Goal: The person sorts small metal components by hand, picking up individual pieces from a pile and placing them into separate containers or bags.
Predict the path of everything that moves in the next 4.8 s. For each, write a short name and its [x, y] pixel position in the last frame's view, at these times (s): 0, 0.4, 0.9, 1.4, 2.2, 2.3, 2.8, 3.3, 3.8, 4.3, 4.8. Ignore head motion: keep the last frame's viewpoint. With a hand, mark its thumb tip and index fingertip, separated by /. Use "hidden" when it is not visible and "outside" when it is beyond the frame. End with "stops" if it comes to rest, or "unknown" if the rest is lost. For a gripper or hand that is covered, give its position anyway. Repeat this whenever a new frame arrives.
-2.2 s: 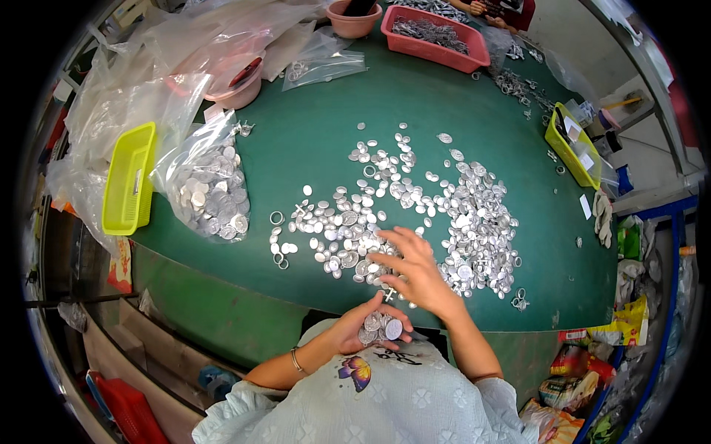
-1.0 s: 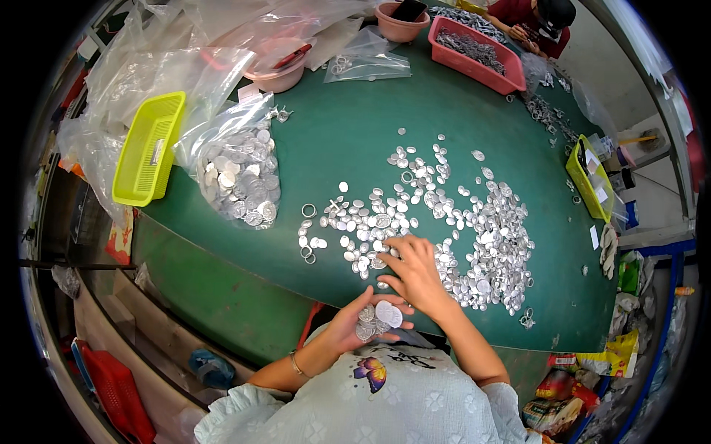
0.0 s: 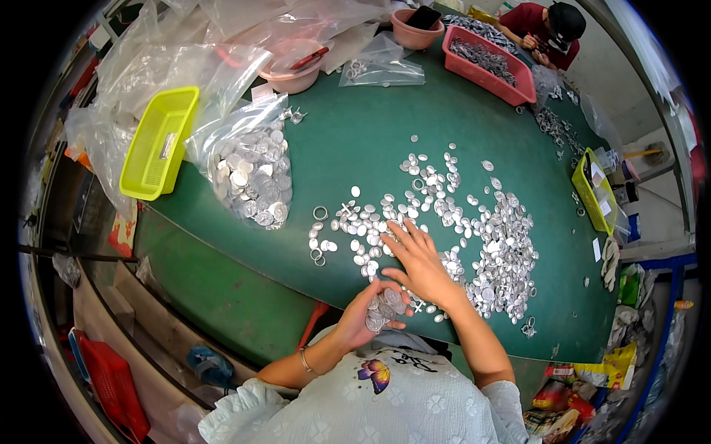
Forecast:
handful of large silver medallions: [384, 310] [388, 316] [387, 312] [387, 311] [396, 298] [397, 297] [402, 288] [404, 294] [401, 293] [404, 299] [395, 291]
large silver medallion: hidden [393, 229] [393, 229] [393, 229] [393, 229] [393, 229] [393, 229] [393, 229] [393, 229] [393, 229] [412, 252]
large silver medallion: hidden hidden hidden hidden [445, 212] [446, 215] [426, 256] hidden hidden hidden hidden
left hand: [371, 279]/[400, 286] [384, 288]/[409, 296] [384, 287]/[406, 290] [382, 285]/[404, 285] [390, 272]/[413, 271] [390, 271]/[411, 270] [391, 263]/[415, 260] [397, 269]/[417, 268] [393, 269]/[413, 267] [396, 271]/[419, 273] [385, 268]/[407, 263]
right hand: [391, 265]/[390, 242] [420, 258]/[423, 249] [408, 242]/[411, 232] [410, 244]/[415, 233] [438, 216]/[445, 202] [440, 218]/[446, 203] [434, 256]/[434, 242] [443, 228]/[453, 211] [455, 237]/[464, 232] [416, 236]/[418, 223] [416, 247]/[415, 247]

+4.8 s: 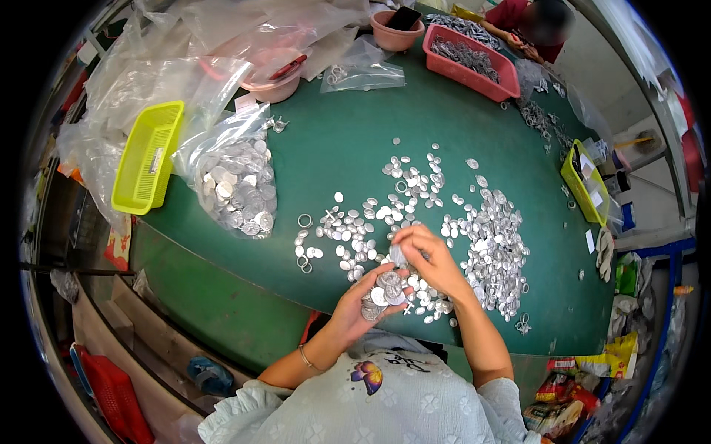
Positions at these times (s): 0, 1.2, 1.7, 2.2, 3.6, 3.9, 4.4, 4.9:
handful of large silver medallions: [383, 294] [386, 320] [378, 320] [381, 319] [406, 317] [407, 316] [420, 309] [399, 292]
large silver medallion: hidden [478, 294] [478, 294] [478, 294] [474, 292] [489, 283] [435, 294] hidden
left hand: [372, 272]/[394, 266] [374, 296]/[396, 299] [364, 295]/[385, 297] [369, 294]/[389, 297] [400, 291]/[421, 296] [401, 290]/[419, 294] [418, 282]/[438, 289] [386, 267]/[408, 266]
right hand: [402, 249]/[401, 249] [415, 287]/[424, 264] [429, 260]/[435, 254] [413, 268]/[417, 261] [466, 295]/[475, 285] [483, 285]/[488, 279] [445, 302]/[448, 290] [467, 293]/[465, 290]

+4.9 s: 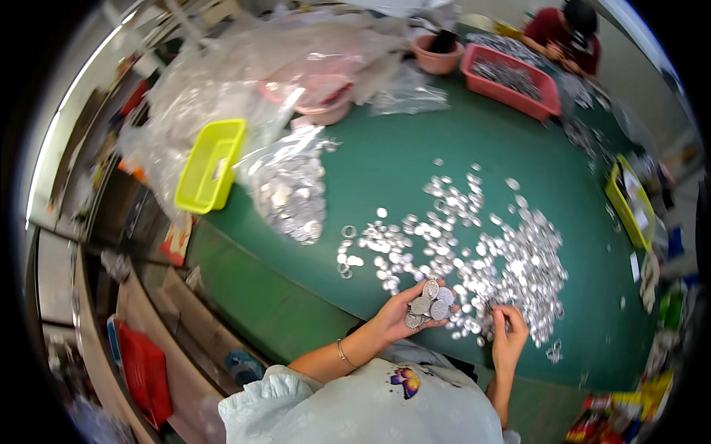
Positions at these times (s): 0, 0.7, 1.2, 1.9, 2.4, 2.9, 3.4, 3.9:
handful of large silver medallions: [429, 305] [277, 234] [286, 251] [303, 213] hidden hidden hidden hidden
left hand: [419, 281]/[439, 282] [259, 229]/[261, 216] [267, 245]/[273, 232] [283, 209]/[288, 197] [294, 192]/[272, 176] [293, 238]/[263, 234] [258, 205]/[271, 220] [264, 230]/[277, 248]
right hand: [497, 312]/[495, 309] [446, 301]/[445, 294] [305, 240]/[307, 206] [324, 207]/[335, 215] [317, 201]/[330, 210] [323, 207]/[338, 215] [316, 169]/[325, 189] [316, 196]/[326, 208]

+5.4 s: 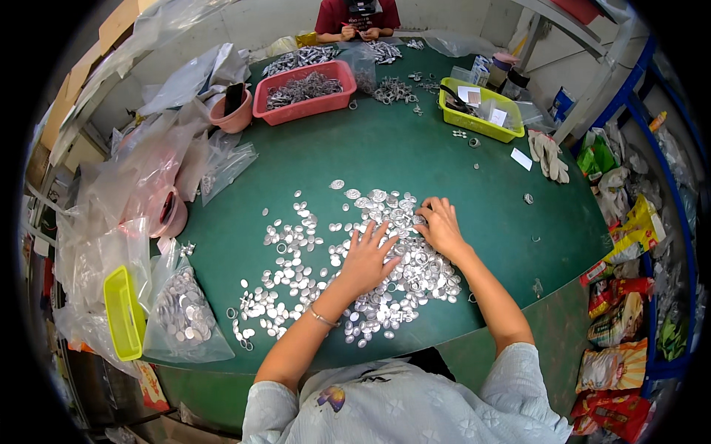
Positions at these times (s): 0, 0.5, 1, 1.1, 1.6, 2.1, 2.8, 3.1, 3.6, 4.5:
pile of small silver metal pieces: [402, 261] [389, 273] [381, 273] [380, 274] [374, 278] [374, 278] [374, 278] [374, 278] [374, 278] [373, 271]
large silver medallion: hidden hidden hidden hidden [430, 251] [425, 250] [391, 340] [390, 341] [390, 342] [379, 291]
left hand: [395, 261]/[395, 236] [357, 284]/[359, 268] [369, 297]/[384, 296] [355, 295]/[368, 290] [381, 310]/[395, 302] [393, 318]/[408, 311] [397, 320]/[411, 323] [398, 324]/[411, 323] [396, 324]/[411, 323] [380, 275]/[397, 271]
right hand: [419, 228]/[421, 216] [416, 252]/[416, 243] [383, 291]/[387, 261] [375, 306]/[372, 277] [429, 261]/[432, 248] [425, 260]/[428, 247] [416, 292]/[422, 273] [411, 297]/[416, 283] [431, 282]/[430, 270] [409, 282]/[398, 268]

